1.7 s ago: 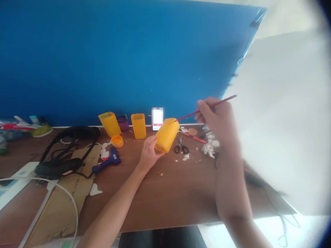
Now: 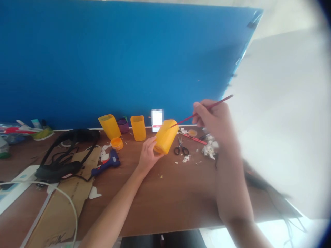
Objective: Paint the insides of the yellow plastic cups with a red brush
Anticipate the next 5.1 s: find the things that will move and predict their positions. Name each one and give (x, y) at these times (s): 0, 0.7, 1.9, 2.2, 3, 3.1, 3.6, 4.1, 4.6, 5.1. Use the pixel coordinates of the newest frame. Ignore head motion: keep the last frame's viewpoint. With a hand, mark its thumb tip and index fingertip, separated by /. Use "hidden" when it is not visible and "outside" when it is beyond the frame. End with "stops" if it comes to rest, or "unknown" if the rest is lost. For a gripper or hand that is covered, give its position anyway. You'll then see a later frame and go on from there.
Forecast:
red paintbrush: (201, 112) (199, 112) (205, 108) (203, 110) (203, 114) (205, 114) (204, 114) (205, 117) (204, 119) (202, 114)
left hand: (164, 152)/(157, 142) (164, 151)/(158, 142) (165, 153)/(163, 146) stops
right hand: (195, 104)/(195, 116) (194, 105)/(194, 116) (200, 102)/(199, 113) (197, 107)/(197, 113) (199, 112)/(197, 116) (200, 112)/(198, 115) (199, 113)/(198, 117) (200, 115)/(199, 120) (198, 116)/(197, 122) (198, 113)/(197, 118)

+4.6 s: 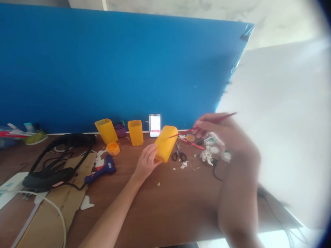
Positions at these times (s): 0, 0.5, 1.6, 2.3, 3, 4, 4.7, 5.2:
yellow plastic cup: (166, 143) (165, 143) (161, 142) (159, 141) (158, 141) (154, 137) (159, 141) (161, 144)
red paintbrush: (202, 125) (200, 121) (198, 121) (195, 126) (192, 129) (184, 121) (198, 111) (197, 111)
left hand: (161, 159)/(159, 151) (161, 158)/(159, 151) (160, 156)/(153, 147) unknown
right hand: (196, 122)/(195, 128) (195, 119)/(194, 124) (193, 120)/(192, 126) (191, 123)/(190, 129) (188, 124)/(188, 130) (176, 123)/(175, 127) (191, 114)/(189, 118) (190, 114)/(188, 118)

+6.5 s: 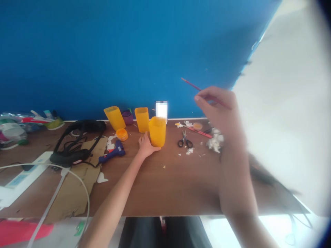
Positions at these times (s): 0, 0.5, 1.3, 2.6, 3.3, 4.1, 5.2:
yellow plastic cup: (158, 132) (158, 131) (158, 131) (152, 129) (147, 127) stops
yellow plastic cup: (115, 118) (115, 118) (115, 118) (115, 118) (115, 118) (117, 117) (174, 129)
red paintbrush: (206, 94) (219, 88) (222, 89) (208, 94) (203, 93) (212, 90) (271, 98)
left hand: (160, 148)/(148, 131) (183, 165)/(180, 152) (187, 138)/(182, 131) (176, 147)/(176, 143) (113, 105)/(111, 105) (123, 121)/(108, 115) (168, 124)/(178, 124)
right hand: (198, 98)/(195, 101) (210, 93)/(208, 97) (214, 93)/(210, 98) (199, 98)/(196, 103) (195, 99)/(192, 104) (204, 96)/(200, 100) (289, 76)/(268, 109)

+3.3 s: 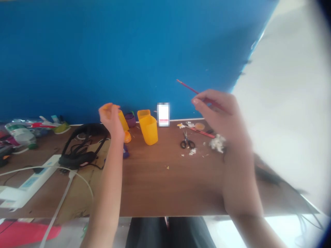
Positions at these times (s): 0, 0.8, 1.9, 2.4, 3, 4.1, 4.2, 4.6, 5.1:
yellow plastic cup: (124, 121) (121, 120) (177, 131) (177, 133) (179, 133) (179, 131) (179, 131) (180, 132) (180, 134)
red paintbrush: (203, 96) (212, 93) (268, 100) (214, 103) (212, 99) (208, 102) (211, 101) (206, 97) (200, 106)
left hand: (117, 109)/(115, 110) (126, 124)/(112, 119) (171, 126)/(180, 126) (171, 128)/(183, 129) (172, 129)/(184, 132) (171, 129)/(181, 129) stops
right hand: (196, 102)/(192, 107) (204, 99)/(200, 103) (282, 80)/(265, 111) (203, 100)/(206, 113) (203, 95)/(206, 108) (195, 103)/(204, 118) (194, 102)/(202, 117) (194, 96)/(199, 110) (188, 106)/(201, 118)

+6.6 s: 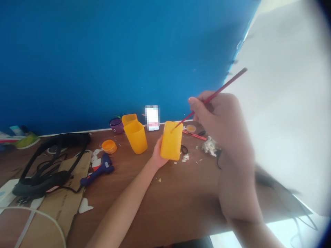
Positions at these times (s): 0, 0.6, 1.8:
red paintbrush: (208, 100) (203, 112) hidden
right hand: (192, 100)/(201, 118) (188, 112)/(206, 128) unknown

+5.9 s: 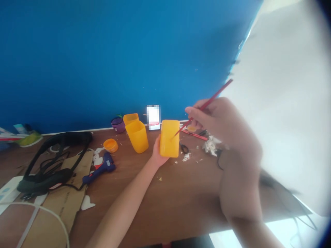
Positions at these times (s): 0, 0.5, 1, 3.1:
red paintbrush: (202, 108) (222, 98) (205, 113) (200, 118)
right hand: (187, 109)/(196, 124) (201, 97)/(202, 114) (189, 113)/(199, 128) (181, 122)/(191, 134)

